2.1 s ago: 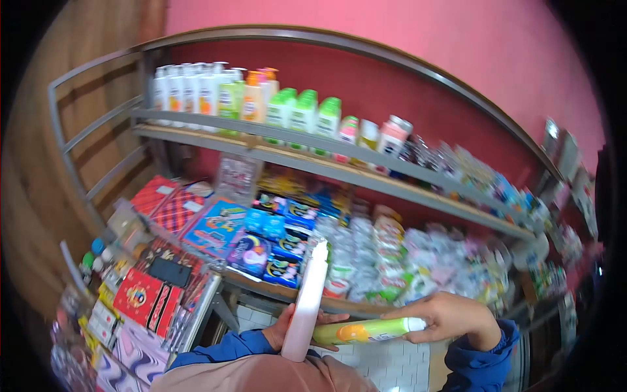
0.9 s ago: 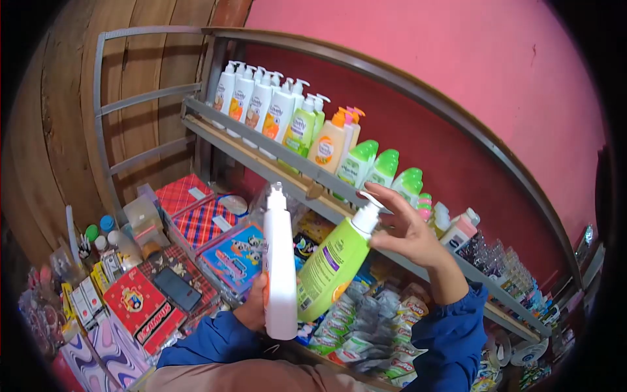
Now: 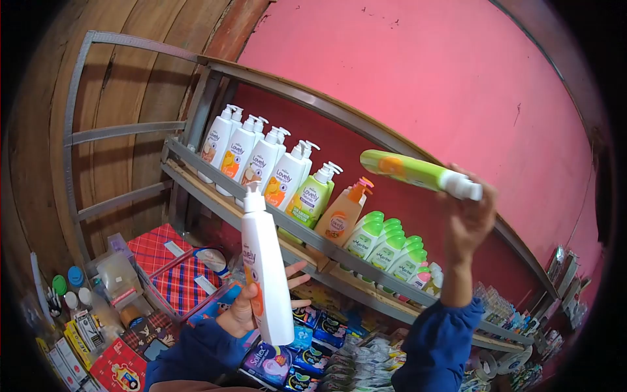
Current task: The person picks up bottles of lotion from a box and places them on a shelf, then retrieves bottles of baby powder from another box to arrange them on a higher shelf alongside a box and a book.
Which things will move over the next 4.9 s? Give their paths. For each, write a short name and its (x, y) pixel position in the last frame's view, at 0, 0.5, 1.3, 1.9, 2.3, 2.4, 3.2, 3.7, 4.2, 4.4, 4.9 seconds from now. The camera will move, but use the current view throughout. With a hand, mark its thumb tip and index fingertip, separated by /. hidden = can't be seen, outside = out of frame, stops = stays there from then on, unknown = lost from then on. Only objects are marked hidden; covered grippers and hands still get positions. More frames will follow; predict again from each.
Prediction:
green pump lotion bottle: (416, 173) (343, 155) (323, 169) (322, 175) stops
white pump lotion bottle with orange label: (266, 269) (247, 263) (214, 266) (195, 245) (194, 218) (196, 208) (195, 109) (201, 131) stops
left hand: (256, 288)/(287, 252) (232, 276)/(268, 254) (207, 280)/(219, 269) (196, 259)/(198, 243) (196, 229)/(195, 220) (195, 215)/(190, 202) (199, 114)/(194, 103) (206, 125)/(207, 116) (208, 107)/(211, 113) (208, 103)/(212, 110) (201, 104)/(207, 113)
right hand: (439, 193)/(466, 174) (349, 153)/(359, 136) (329, 167)/(339, 158) (331, 173)/(335, 167) (347, 154)/(352, 147) (353, 145)/(356, 134) (434, 240)/(430, 210) (424, 251)/(422, 225) (420, 257)/(419, 232) (420, 261)/(418, 235) (417, 267)/(412, 241)

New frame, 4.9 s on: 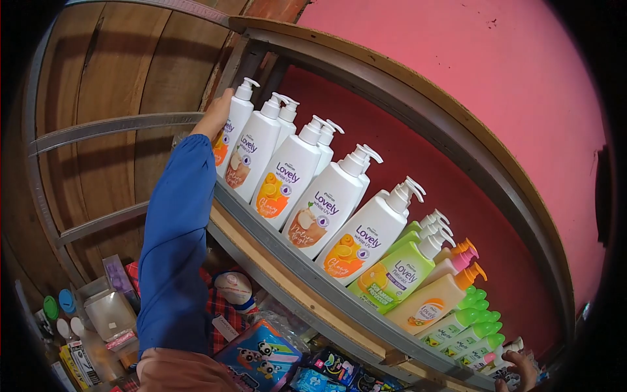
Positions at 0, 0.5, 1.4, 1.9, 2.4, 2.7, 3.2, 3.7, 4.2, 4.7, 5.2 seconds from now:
white pump lotion bottle with orange label: (229, 127) (230, 129) (227, 128) (243, 136) (243, 136) (243, 136) hidden hidden hidden hidden hidden
left hand: (231, 88)/(239, 103) (232, 88)/(240, 106) (225, 87)/(235, 103) (167, 109)/(183, 87) outside/(401, 377) unknown
right hand: (504, 380)/(513, 352) (503, 385)/(511, 357) outside/(509, 365) outside/(514, 384) unknown

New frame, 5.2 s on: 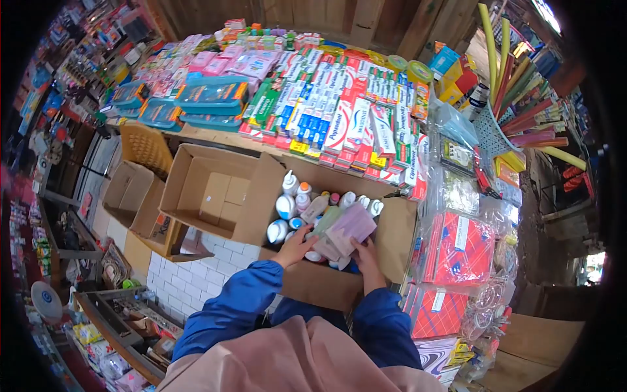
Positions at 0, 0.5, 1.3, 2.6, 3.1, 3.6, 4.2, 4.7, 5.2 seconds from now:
bundle of purple and green boxes: (345, 230) (338, 224) (111, 331) hidden hidden hidden hidden hidden hidden
left hand: (316, 239)/(310, 225) (328, 245)/(309, 218) (122, 358)/(104, 348) unknown
right hand: (351, 238)/(359, 232) (347, 241)/(355, 227) (118, 340)/(104, 320) unknown

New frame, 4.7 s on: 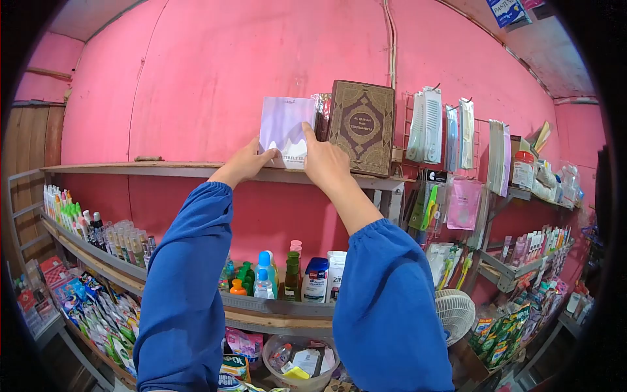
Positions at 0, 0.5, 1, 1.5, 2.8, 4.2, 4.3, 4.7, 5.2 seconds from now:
bundle of purple and green boxes: (287, 132) (284, 132) (285, 133) (283, 134) (272, 134) hidden hidden hidden hidden
left hand: (275, 151)/(267, 145) (275, 151)/(265, 147) (276, 157)/(264, 142) (278, 156)/(267, 144) (236, 375)/(230, 334) unknown
right hand: (316, 159)/(310, 124) (303, 163)/(305, 120) (308, 152)/(303, 127) (317, 157)/(307, 124) (336, 380)/(347, 353) unknown

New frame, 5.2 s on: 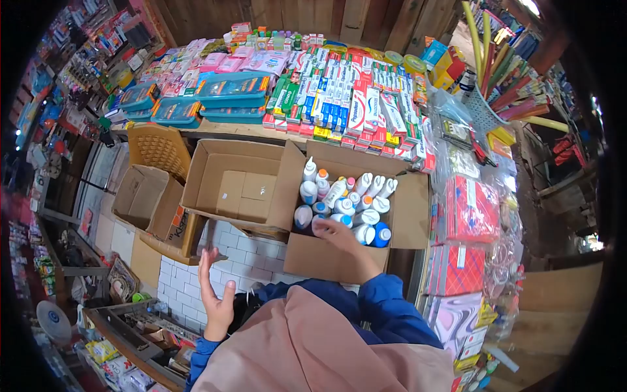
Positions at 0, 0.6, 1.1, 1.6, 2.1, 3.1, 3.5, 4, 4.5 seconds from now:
baby powder bottle with orange cap: hidden hidden (343, 176) (343, 180) (344, 184) (151, 346) (114, 353) (98, 358) hidden
baby powder bottle with orange cap: (335, 192) (334, 191) (343, 187) (343, 180) (342, 170) (143, 345) (107, 348) (89, 349) (74, 352)
left hand: (232, 282)/(204, 252) (293, 265)/(266, 244) (295, 260)/(272, 241) (293, 262)/(275, 246) (312, 247)/(297, 221) (156, 356)/(157, 332) (117, 352)/(113, 341) (93, 352)/(96, 354) unknown
right hand: (316, 233)/(315, 224) (336, 184)/(342, 173) (342, 175)/(344, 171) (337, 188)/(335, 177) (353, 184)/(349, 170) (139, 330)/(118, 316) (101, 344)/(90, 338) (88, 344)/(87, 349) (75, 350)/(73, 353)

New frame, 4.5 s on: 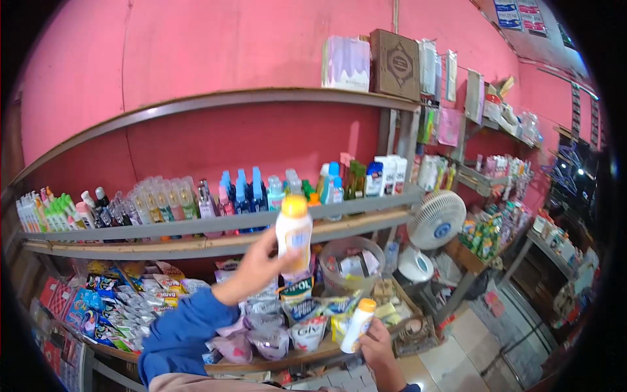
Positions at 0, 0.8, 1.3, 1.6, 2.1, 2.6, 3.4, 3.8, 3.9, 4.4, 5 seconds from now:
baby powder bottle with orange cap: (294, 235) (307, 67) (305, 64) hidden hidden hidden hidden hidden hidden hidden hidden
baby powder bottle with orange cap: (358, 326) (364, 86) (322, 63) (322, 62) (319, 62) (320, 64) (316, 66) (316, 66) (316, 66) hidden hidden
left hand: (296, 250)/(292, 223) (312, 74)/(299, 61) (301, 64)/(294, 55) (304, 68)/(302, 62) (305, 70)/(304, 67) (302, 70)/(299, 63) (297, 282)/(319, 261) outside/(291, 391) outside unknown
right hand: (355, 339)/(361, 315) (365, 100)/(381, 72) (322, 74)/(332, 46) (323, 81)/(327, 56) (324, 83)/(329, 83) (329, 87)/(331, 84) (360, 319)/(357, 313) outside outside unknown

